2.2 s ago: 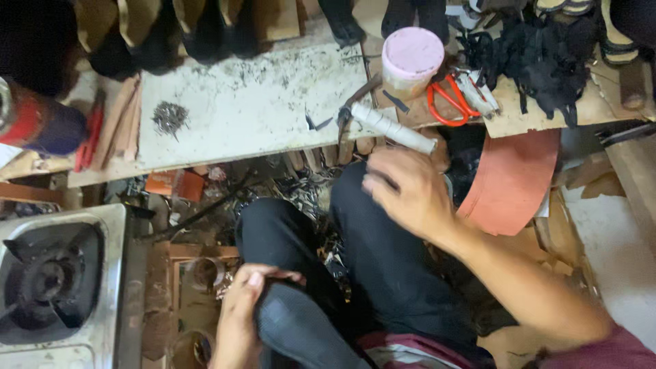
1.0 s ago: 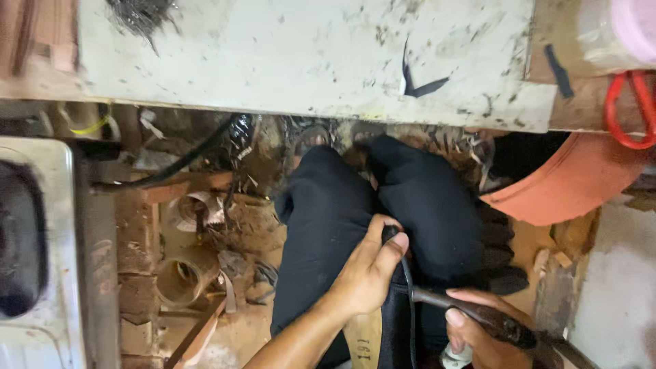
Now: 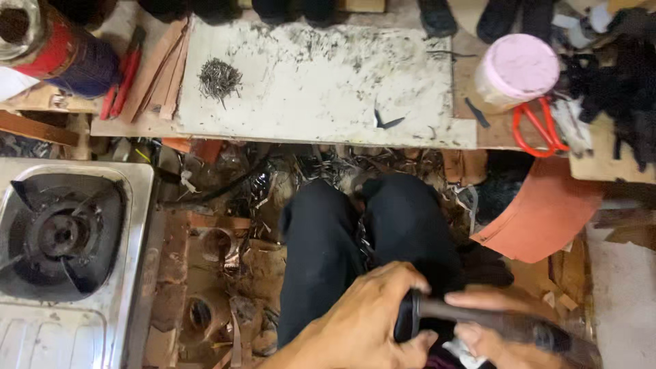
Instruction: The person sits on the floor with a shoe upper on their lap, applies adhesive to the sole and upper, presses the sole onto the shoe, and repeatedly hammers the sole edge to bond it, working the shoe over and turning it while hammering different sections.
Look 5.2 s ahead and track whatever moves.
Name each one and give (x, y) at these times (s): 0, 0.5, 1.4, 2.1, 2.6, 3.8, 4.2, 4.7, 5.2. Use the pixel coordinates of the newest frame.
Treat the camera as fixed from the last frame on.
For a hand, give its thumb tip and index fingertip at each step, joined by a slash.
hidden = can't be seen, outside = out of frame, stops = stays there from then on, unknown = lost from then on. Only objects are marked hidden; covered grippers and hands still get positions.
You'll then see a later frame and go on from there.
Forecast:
black shoe on wooden last: (407, 320) outside (374, 268) (382, 277) (382, 280) (382, 296) (375, 280) (375, 341) outside
hammer with white-wrapped handle: (487, 330) outside outside (461, 319) (444, 279) (465, 304) (455, 270) outside (505, 363)
left hand: (425, 333)/(415, 279) outside/(472, 336) (364, 267)/(384, 262) (376, 289)/(395, 282) (380, 297)/(393, 281) (390, 269)/(381, 256) (383, 256)/(373, 237) outside/(381, 325) outside/(400, 361)
right hand: (466, 326)/(453, 299) (488, 365)/(478, 328) outside/(449, 347) (441, 305)/(436, 291) (428, 259)/(421, 255) (452, 295)/(446, 288) (437, 262)/(427, 255) outside/(448, 344) (464, 368)/(446, 324)

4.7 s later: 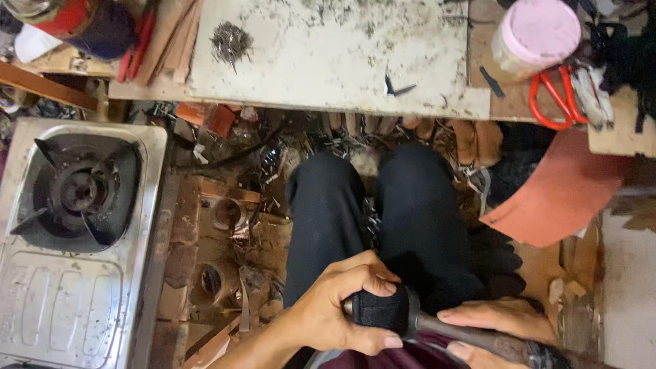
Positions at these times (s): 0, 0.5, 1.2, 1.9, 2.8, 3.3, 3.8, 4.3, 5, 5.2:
black shoe on wooden last: (381, 311) (404, 350) (368, 264) (389, 277) (387, 272) (371, 252) (376, 198) (383, 194) stops
hammer with white-wrapped handle: (497, 346) (507, 335) (429, 330) (488, 334) (452, 281) (451, 279) (435, 242) (433, 231) (445, 215) (569, 335)
left hand: (395, 347)/(388, 296) outside/(405, 329) (352, 274)/(387, 276) (380, 286)/(392, 275) (378, 283)/(395, 279) (345, 270)/(340, 238) (320, 200)/(320, 184) (333, 184)/(334, 176) (374, 199)/(378, 153) (368, 219)/(372, 164)
right hand: (463, 350)/(453, 321) (468, 343)/(453, 302) (423, 327)/(410, 299) (457, 334)/(445, 319) (420, 260)/(421, 271) (431, 299)/(440, 266) (442, 280)/(440, 234) (420, 258)/(425, 246) (452, 248)/(455, 233) (477, 277)/(470, 271)

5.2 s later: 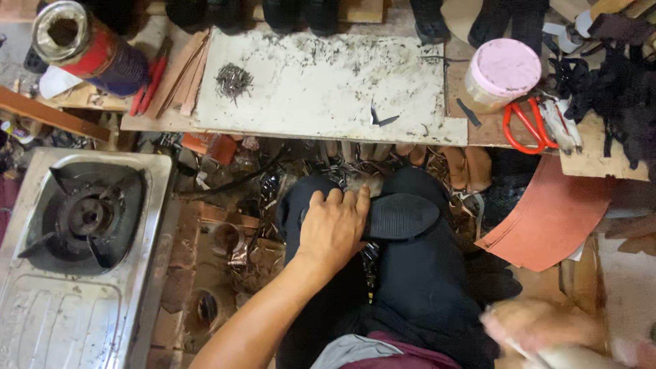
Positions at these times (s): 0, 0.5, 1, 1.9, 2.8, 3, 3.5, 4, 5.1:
black shoe on wooden last: (373, 218) (374, 221) (377, 221) (368, 219) (367, 206) (369, 206) (369, 209) (380, 211) (374, 258)
hammer with white-wrapped handle: (559, 357) (479, 279) (482, 239) (422, 242) (409, 272) (424, 256) (434, 255) (575, 282) (478, 164)
left hand: (360, 242)/(361, 190) (358, 242)/(363, 192) (355, 226)/(361, 193) (346, 244)/(325, 185) (342, 236)/(322, 193) (341, 236)/(322, 194) (340, 244)/(324, 199) (372, 239)/(388, 182) (377, 301)/(364, 216)
right hand: (467, 299)/(460, 293) (451, 297)/(449, 280) (466, 267)/(469, 256) (412, 260)/(424, 252) (385, 276)/(388, 247) (414, 283)/(412, 263) (443, 277)/(445, 273) (508, 296)/(525, 264) (474, 187)/(491, 158)

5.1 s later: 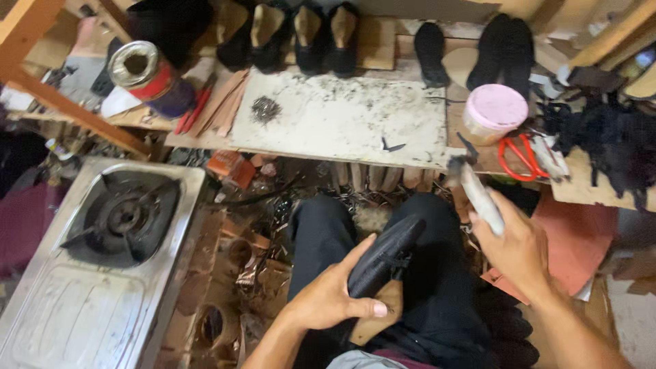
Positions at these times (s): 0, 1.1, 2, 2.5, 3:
black shoe on wooden last: (381, 275) (401, 305) (390, 327) (365, 319) (338, 342)
hammer with white-wrapped handle: (477, 195) (441, 160) stops
left hand: (383, 313)/(373, 236) (369, 297)/(364, 234) (347, 304)/(351, 242) (326, 259)/(342, 245) (295, 261)/(317, 267)
right hand: (475, 217)/(490, 192) (432, 342)/(423, 301) (424, 361)/(403, 310) (407, 366)/(397, 322) outside/(364, 362)

